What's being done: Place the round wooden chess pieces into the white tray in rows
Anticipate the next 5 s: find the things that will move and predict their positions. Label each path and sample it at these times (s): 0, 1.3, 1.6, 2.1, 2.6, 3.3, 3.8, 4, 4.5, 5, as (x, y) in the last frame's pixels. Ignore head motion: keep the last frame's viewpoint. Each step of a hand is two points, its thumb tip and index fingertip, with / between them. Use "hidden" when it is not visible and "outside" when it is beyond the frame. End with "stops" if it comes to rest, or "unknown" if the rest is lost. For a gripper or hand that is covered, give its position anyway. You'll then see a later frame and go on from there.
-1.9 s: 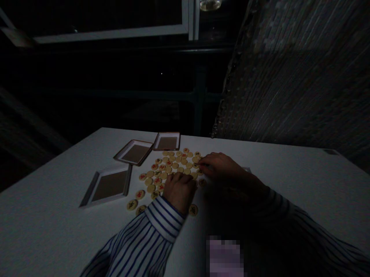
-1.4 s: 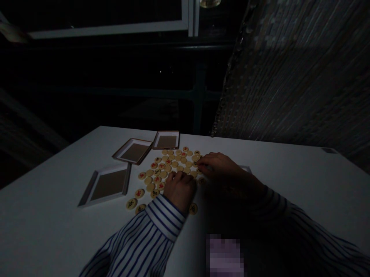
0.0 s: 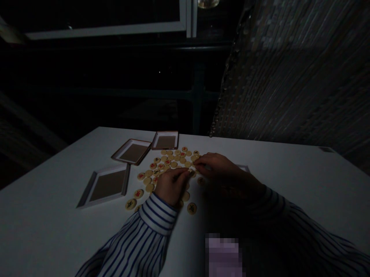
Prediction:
round wooden chess piece with black character: (192, 169) (191, 174) (196, 180) (199, 184) hidden hidden hidden hidden hidden hidden
left hand: (189, 171)/(190, 170) (184, 169)/(183, 167) (175, 168)/(176, 166) (170, 172)/(171, 169) (165, 173)/(168, 170) (171, 174)/(174, 172) (177, 176)/(178, 171) (180, 176)/(180, 172) stops
right hand: (197, 168)/(193, 167) (192, 178)/(189, 174) (194, 185)/(193, 180) (194, 187)/(198, 184) (189, 187)/(186, 184) (187, 186)/(183, 182) (187, 173)/(181, 172) (186, 175)/(182, 175) (187, 175)/(181, 172) (185, 182)/(181, 178)

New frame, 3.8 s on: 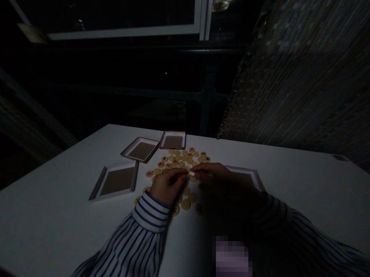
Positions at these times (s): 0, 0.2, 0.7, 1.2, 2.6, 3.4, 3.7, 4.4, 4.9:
left hand: (185, 176)/(186, 171) (188, 176)/(188, 173) (189, 177)/(188, 173) (187, 176)/(187, 175) (172, 170)/(174, 167) (171, 169)/(173, 167) (172, 169)/(174, 167) (179, 172)/(180, 168) (181, 171)/(181, 169)
right hand: (196, 174)/(190, 173) (195, 175)/(190, 175) (196, 175)/(189, 172) (194, 183)/(189, 178) (192, 181)/(189, 174) (189, 179)/(188, 177) (189, 179)/(187, 177) (185, 171)/(182, 174) (184, 170)/(179, 166)

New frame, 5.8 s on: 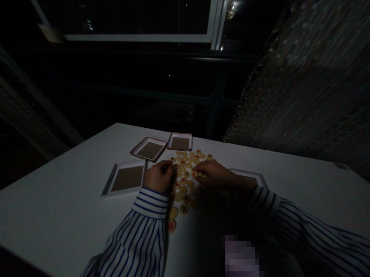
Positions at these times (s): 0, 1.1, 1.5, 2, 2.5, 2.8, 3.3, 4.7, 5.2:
round wooden chess piece with red character: hidden hidden (180, 172) (180, 163) (179, 164) (180, 165) (182, 165) (188, 167) (200, 169)
left hand: (173, 165)/(172, 165) (180, 175)/(181, 171) (181, 173)/(181, 168) (179, 163)/(177, 161) (178, 162)/(178, 162) (179, 162)/(180, 162) (180, 162)/(181, 163) (188, 166)/(187, 164) (200, 167)/(197, 166)
right hand: (196, 177)/(192, 173) (195, 179)/(193, 174) (196, 177)/(192, 172) (192, 169)/(186, 165) (186, 168)/(181, 161) (184, 170)/(179, 164) (182, 167)/(180, 163) (203, 165)/(196, 158) (218, 164)/(208, 160)

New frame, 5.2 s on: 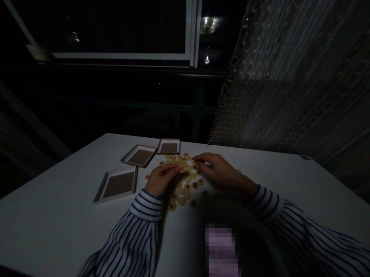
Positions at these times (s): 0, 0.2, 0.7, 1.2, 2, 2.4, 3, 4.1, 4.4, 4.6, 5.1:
round wooden chess piece with red character: (183, 168) (186, 170) (198, 174) (209, 174) (220, 174) (221, 177) (220, 177) (224, 175) (227, 176) (229, 178) (232, 181)
left hand: (182, 167)/(181, 167) (185, 169)/(184, 167) (199, 172)/(197, 170) (209, 172)/(208, 171) (223, 174)/(220, 173) (222, 175)/(219, 176) (221, 176)/(217, 177) (219, 189)/(217, 183) (220, 192)/(217, 186) stops
right hand: (198, 163)/(190, 160) (200, 165)/(192, 162) (208, 170)/(201, 166) (216, 172)/(208, 167) (223, 174)/(218, 172) (224, 176)/(219, 175) (223, 180)/(217, 174) (227, 178)/(221, 172) (230, 178)/(224, 176) (232, 180)/(228, 178) (235, 181)/(235, 184)

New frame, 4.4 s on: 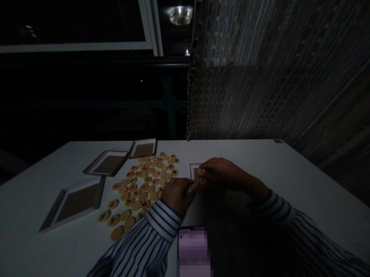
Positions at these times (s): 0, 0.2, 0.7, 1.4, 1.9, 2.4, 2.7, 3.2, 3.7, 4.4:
round wooden chess piece with red character: (201, 172) (204, 173) (208, 176) (209, 179) (209, 179) (209, 180) (209, 180) (209, 181) hidden hidden
right hand: (203, 174)/(199, 172) (206, 175)/(203, 174) (210, 176)/(212, 179) (212, 179)/(214, 182) (212, 180)/(215, 183) (213, 182)/(215, 184) (212, 183)/(215, 185) (211, 184)/(214, 186) (206, 185)/(210, 183) (204, 187)/(208, 186)

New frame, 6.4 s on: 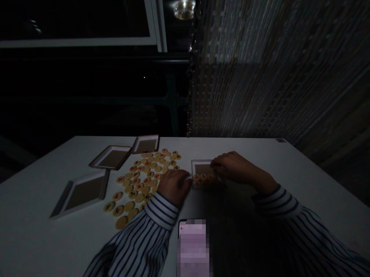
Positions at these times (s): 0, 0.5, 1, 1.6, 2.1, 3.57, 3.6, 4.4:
left hand: (189, 179)/(189, 174) (178, 170)/(178, 167) (162, 171)/(160, 168) (137, 181)/(138, 177) (121, 181)/(124, 179) (128, 178)/(132, 176) (128, 179)/(132, 176) (120, 179)/(125, 175)
right hand: (216, 167)/(213, 168) (218, 164)/(213, 163) (215, 162)/(209, 160) (213, 162)/(206, 158) (209, 163)/(203, 160) (169, 166)/(168, 165) (168, 166)/(166, 166) (151, 174)/(152, 174)

